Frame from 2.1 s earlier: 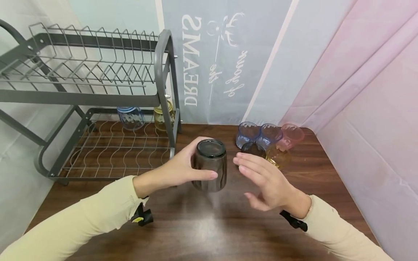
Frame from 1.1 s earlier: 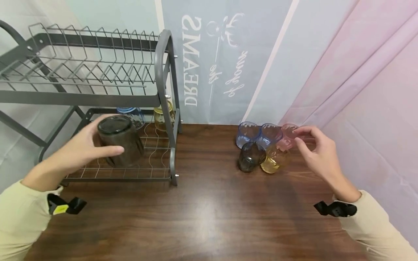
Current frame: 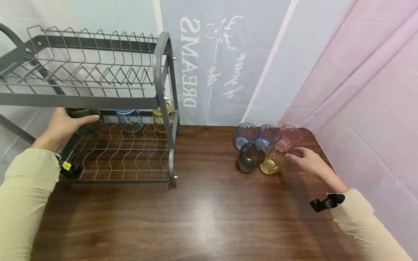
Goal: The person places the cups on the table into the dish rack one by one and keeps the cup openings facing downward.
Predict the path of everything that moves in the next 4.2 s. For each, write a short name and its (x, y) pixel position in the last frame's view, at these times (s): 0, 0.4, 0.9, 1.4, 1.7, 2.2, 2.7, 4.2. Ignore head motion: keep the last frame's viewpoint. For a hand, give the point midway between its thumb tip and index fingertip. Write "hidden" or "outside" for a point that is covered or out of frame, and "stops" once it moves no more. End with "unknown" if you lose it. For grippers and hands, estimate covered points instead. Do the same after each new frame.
smoky gray cup: (87, 121) (88, 121) (92, 120) (95, 120) stops
left hand: (95, 110) (86, 103) (87, 105) (89, 105) (89, 106) (85, 107) (88, 104) (84, 110)
right hand: (295, 151) (290, 154) (286, 156) (285, 158) (285, 158) (286, 157) (287, 156) (286, 160)

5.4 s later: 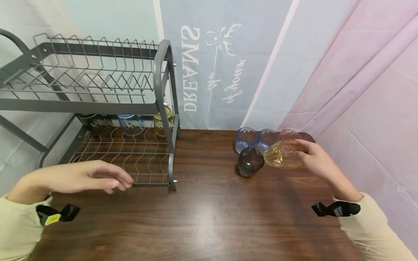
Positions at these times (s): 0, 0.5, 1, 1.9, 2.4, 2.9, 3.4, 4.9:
yellow translucent cup: (283, 155) (275, 156) (265, 152) (235, 165) (229, 169) (223, 168) (217, 169) (185, 168)
left hand: (125, 184) (184, 172) (203, 159) (227, 150) (226, 154) (228, 154) (227, 161) (195, 165)
right hand: (297, 146) (287, 143) (281, 141) (249, 164) (242, 173) (245, 178) (240, 182) (263, 155)

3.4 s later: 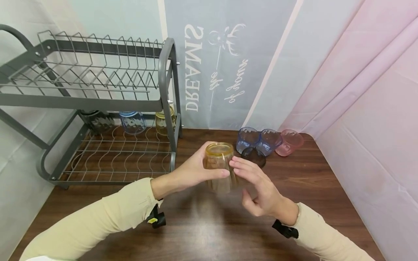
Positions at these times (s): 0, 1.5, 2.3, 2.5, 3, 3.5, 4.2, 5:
yellow translucent cup: (219, 167) (188, 166) (149, 162) (141, 157) (142, 143) (153, 139) (160, 139) (161, 139)
left hand: (230, 159) (198, 163) (154, 157) (147, 152) (146, 136) (158, 133) (165, 135) (168, 136)
right hand: (243, 180) (265, 154) (272, 155) (271, 156) (268, 155) (266, 158) (264, 157) (261, 159)

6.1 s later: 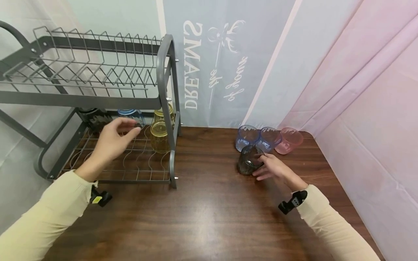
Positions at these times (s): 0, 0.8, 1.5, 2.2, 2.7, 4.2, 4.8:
smoky gray cup: (250, 160) (254, 153) (252, 151) (242, 149) (235, 156) (213, 165) (186, 165)
left hand: (140, 126) (183, 158) (212, 151) (224, 146) (231, 142) (224, 160) (195, 159)
right hand: (261, 159) (266, 152) (263, 142) (259, 144) (251, 151) (253, 166) (267, 150)

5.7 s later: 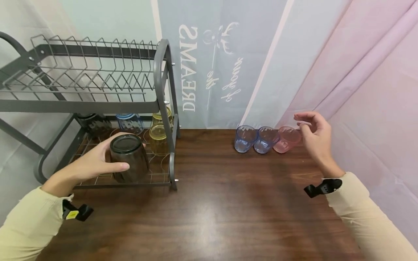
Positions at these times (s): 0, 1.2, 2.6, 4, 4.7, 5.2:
smoky gray cup: (129, 158) (122, 143) (124, 139) stops
pink translucent cup: (287, 140) hidden (286, 141) (297, 135) (300, 128) (294, 123)
left hand: (134, 150) (123, 136) (130, 137) (115, 133) (116, 145) (146, 156)

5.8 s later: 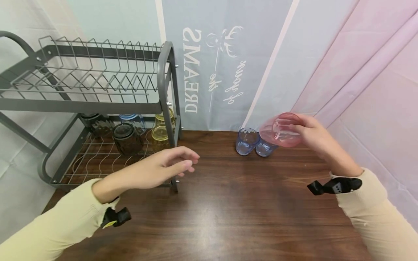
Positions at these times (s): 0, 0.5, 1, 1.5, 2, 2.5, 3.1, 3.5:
pink translucent cup: (281, 130) (264, 140) (245, 145) (231, 159) (224, 162) (218, 163) (196, 168) (177, 169)
left hand: (197, 163) (214, 150) (220, 141) (229, 140) (230, 152) (229, 156) (207, 164) (187, 165)
right hand: (289, 120) (273, 124) (259, 137) (241, 155) (237, 172) (237, 178) (262, 153) (287, 130)

